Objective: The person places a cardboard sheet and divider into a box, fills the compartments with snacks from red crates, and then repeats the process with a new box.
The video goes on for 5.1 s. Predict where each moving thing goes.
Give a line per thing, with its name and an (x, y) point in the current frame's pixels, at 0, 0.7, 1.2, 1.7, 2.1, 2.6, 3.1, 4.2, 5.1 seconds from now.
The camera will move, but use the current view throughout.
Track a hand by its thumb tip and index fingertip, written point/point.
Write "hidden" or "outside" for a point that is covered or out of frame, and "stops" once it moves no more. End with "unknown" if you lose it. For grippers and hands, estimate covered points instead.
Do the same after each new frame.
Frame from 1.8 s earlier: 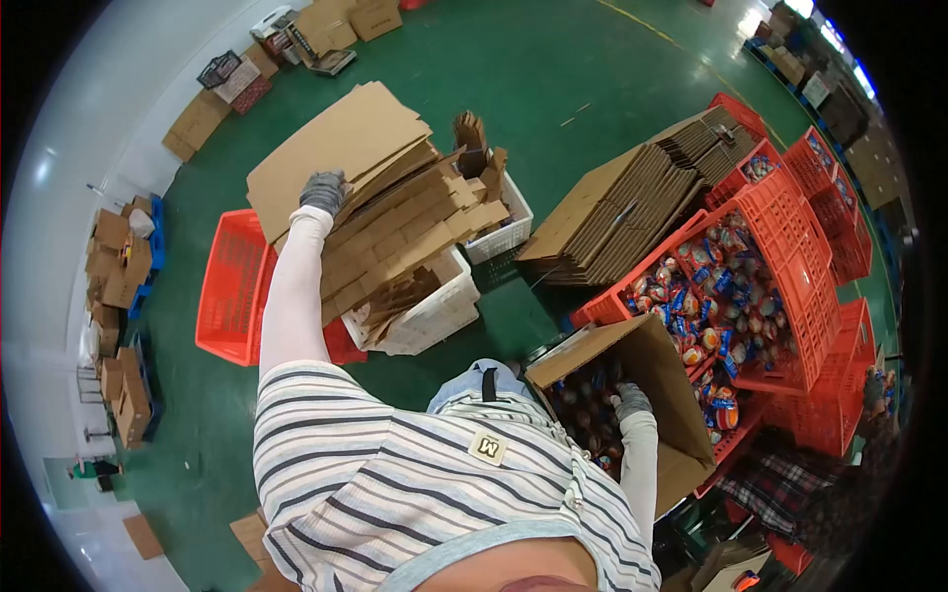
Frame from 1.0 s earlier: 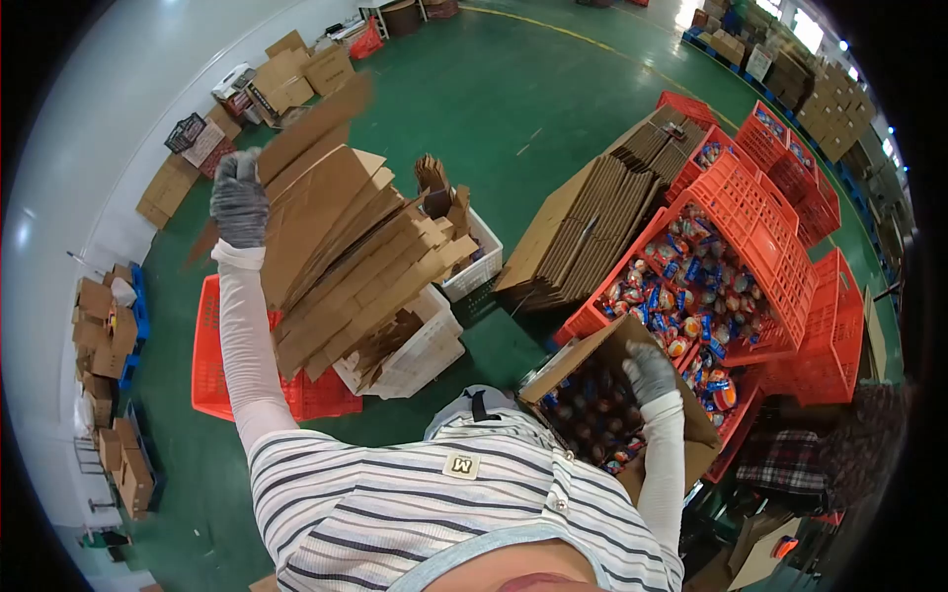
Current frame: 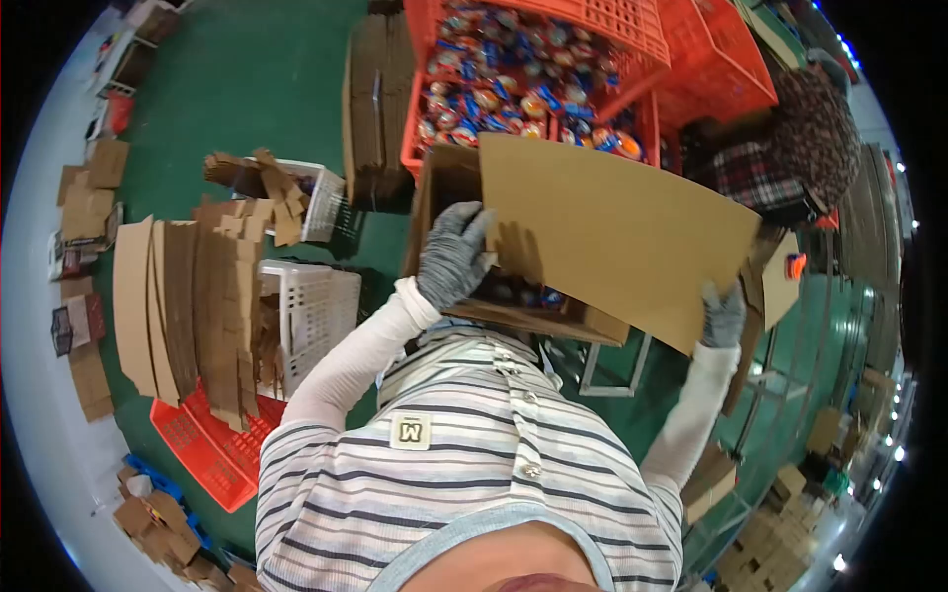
flat cardboard sheet: (607, 237) (527, 226) (512, 225) (492, 241) (502, 248) (406, 270) (406, 270) (406, 270) hidden
slotted cardboard divider: (230, 311) (230, 311) (230, 311) (230, 311) (230, 311) (239, 314) (261, 307) (486, 234) (499, 244)
left hand: (488, 253)/(492, 212) (481, 278)/(489, 221) (474, 270)/(480, 229) (449, 249)/(452, 230) (494, 257)/(491, 248) (253, 318)/(234, 318) (250, 337)/(236, 326) (544, 248)/(558, 236) (481, 225)/(470, 225)
right hand: (707, 281)/(718, 263) (576, 251)/(582, 218) unknown

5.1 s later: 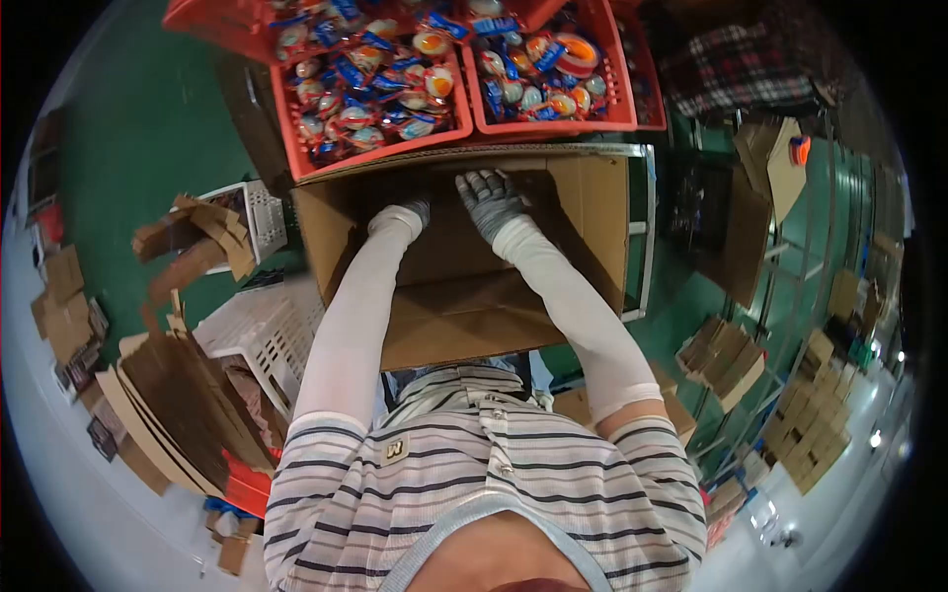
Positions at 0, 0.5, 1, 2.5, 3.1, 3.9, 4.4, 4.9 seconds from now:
slotted cardboard divider: (452, 207) (465, 227) (477, 228) (470, 223) (465, 230) (457, 231) (462, 225) (463, 222)
left hand: (421, 200)/(411, 199) (430, 187)/(433, 183) (440, 188)/(431, 183) (417, 255)/(414, 241) (384, 271)/(383, 270) (408, 227)/(389, 212) (422, 219)/(401, 196) (450, 224)/(441, 193)
right hand: (479, 203)/(464, 180) (481, 224)/(490, 203) (497, 266)/(501, 258) (536, 256)/(539, 248) (533, 261)/(533, 244) (523, 211)/(521, 197) (505, 210)/(511, 177) (482, 223)/(479, 195)

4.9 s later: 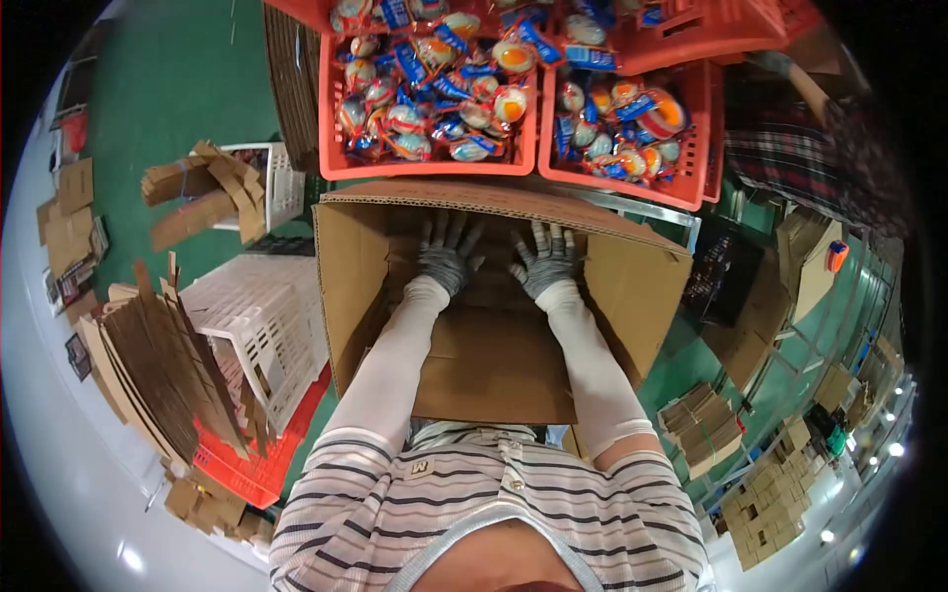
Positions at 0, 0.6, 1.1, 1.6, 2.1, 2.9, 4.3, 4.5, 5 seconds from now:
bunch of wrapped egg snacks: hidden hidden hidden (549, 9) (537, 7) (540, 38) (438, 303) (438, 290) (438, 290)
left hand: (480, 258)/(478, 223) (445, 246)/(441, 225) outside outside outside outside/(514, 10) (450, 294)/(443, 266) (448, 322)/(448, 281) (450, 34)/(440, 39)
right hand: (513, 266)/(518, 234) (544, 209)/(551, 158) outside outside outside (602, 15)/(573, 19) (449, 281)/(439, 279) (465, 343)/(468, 315) (570, 66)/(603, 77)

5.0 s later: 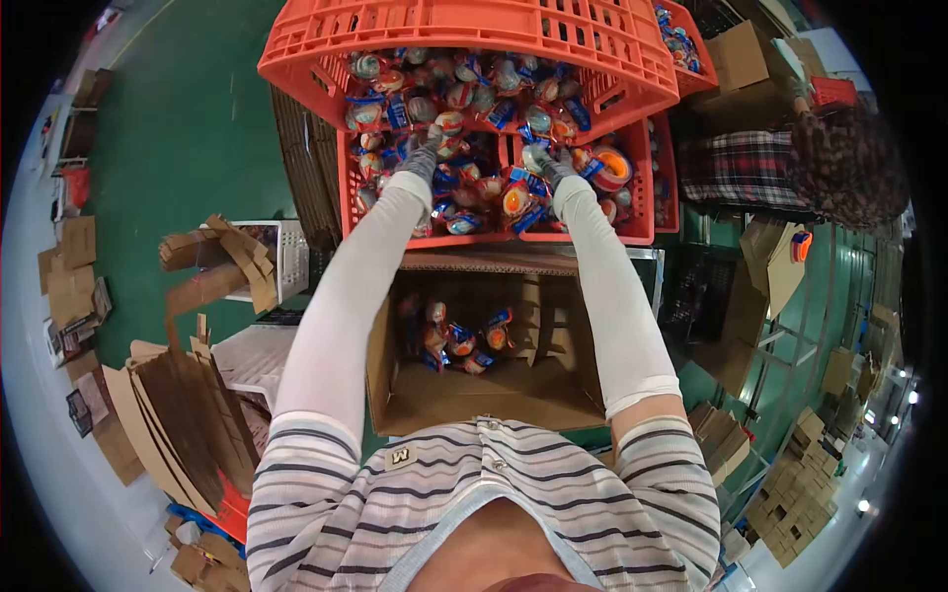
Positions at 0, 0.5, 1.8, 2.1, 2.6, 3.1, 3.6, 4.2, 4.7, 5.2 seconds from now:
bunch of wrapped egg snacks: (481, 166) (478, 193) (477, 164) (487, 283) (469, 327) (476, 336) stops
bunch of wrapped egg snacks: hidden hidden hidden hidden hidden (503, 93) (482, 105) (473, 127) (529, 313) (518, 289)
left hand: (440, 131)/(431, 134) (456, 156)/(429, 156) (474, 126)/(470, 117) (498, 311)/(483, 256) (467, 317)/(464, 299) (439, 63)/(445, 59) (484, 70)/(472, 70) (477, 101)/(483, 96) (539, 346)/(526, 295) (493, 318)/(498, 285)
right hand: (532, 148)/(559, 150) (499, 170)/(533, 170) (501, 146)/(499, 132) (518, 352)/(540, 279) (482, 335)/(471, 317) (535, 68)/(557, 55) (489, 82)/(519, 62) (497, 99)/(498, 87) (550, 333)/(570, 290) (535, 295)/(542, 291)

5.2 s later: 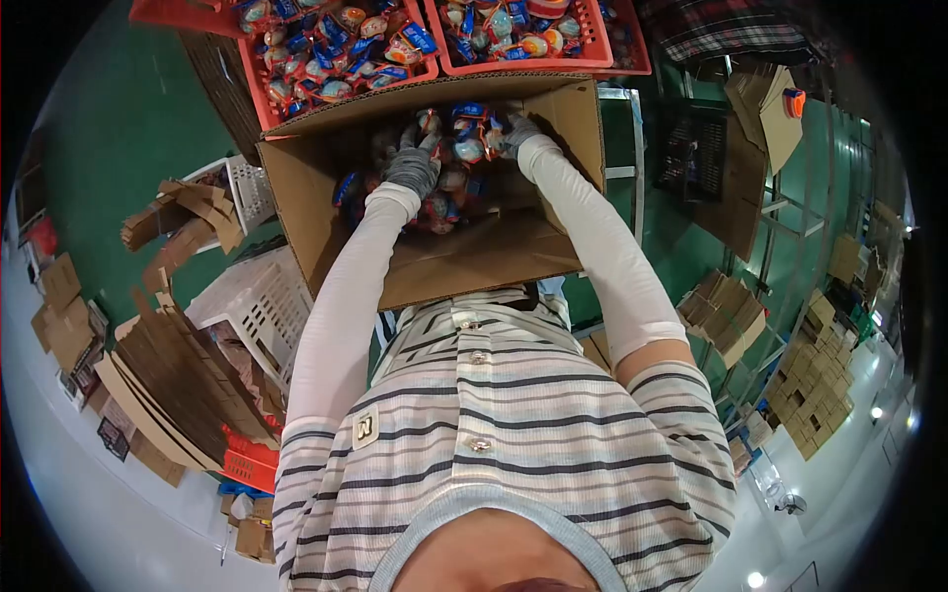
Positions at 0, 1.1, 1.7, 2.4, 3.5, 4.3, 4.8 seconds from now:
bunch of wrapped egg snacks: (467, 136) (445, 142) stops
wrapped egg snack: hidden hidden hidden (518, 187) (510, 166) (514, 170) hidden
left hand: (438, 166)/(437, 131) (464, 187)/(466, 167) (449, 172)/(447, 169) (497, 222)/(502, 202) (513, 196)/(517, 180) (511, 201)/(514, 180) (519, 186)/(516, 156)
right hand: (482, 133)/(492, 130) (499, 185)/(502, 177) (485, 172)/(491, 148) (520, 181)/(522, 176) (520, 163)/(525, 156) (486, 128)/(470, 108) (500, 126)/(508, 121)

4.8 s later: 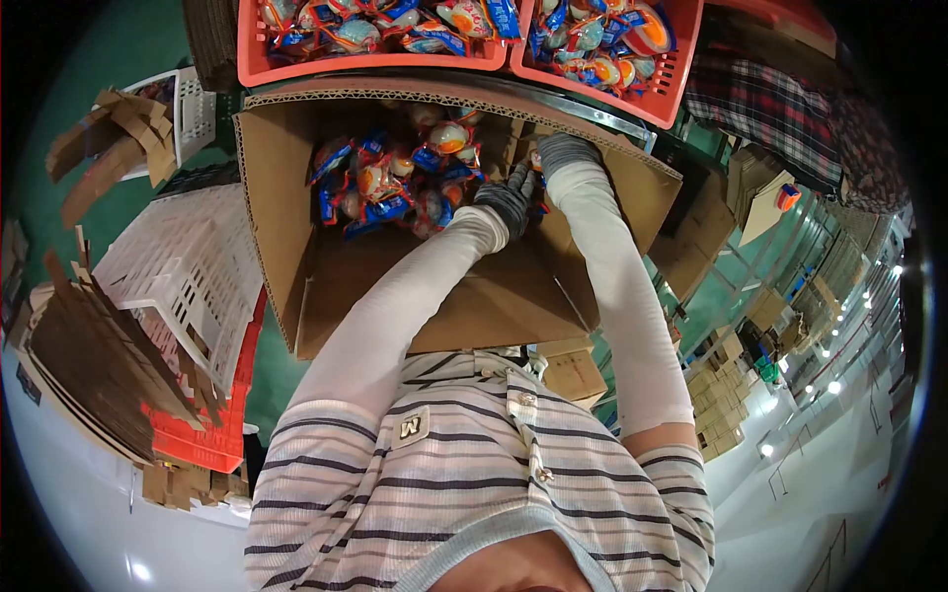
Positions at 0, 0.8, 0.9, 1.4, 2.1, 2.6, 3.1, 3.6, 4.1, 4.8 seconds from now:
wrapped egg snack: (446, 139) (447, 136) (464, 153) (539, 135) (525, 147) (537, 127) (537, 127) (537, 127) hidden hidden
left hand: (525, 212)/(532, 176) (508, 233)/(507, 219) (513, 228)/(508, 215) (538, 199)/(541, 157) (514, 212)/(525, 195) (463, 139)/(463, 106) (439, 119)/(441, 103) (421, 129)/(417, 125) (433, 129)/(430, 130) (435, 135)/(426, 93)
right hand: (537, 147)/(545, 142) (432, 158)/(466, 119) (467, 160)/(482, 137) (542, 139)/(559, 120) (531, 121)/(541, 110) (505, 151)/(504, 139) (508, 159)/(506, 147) (504, 155)/(499, 136) (496, 136)/(500, 128) (507, 119)/(506, 101)

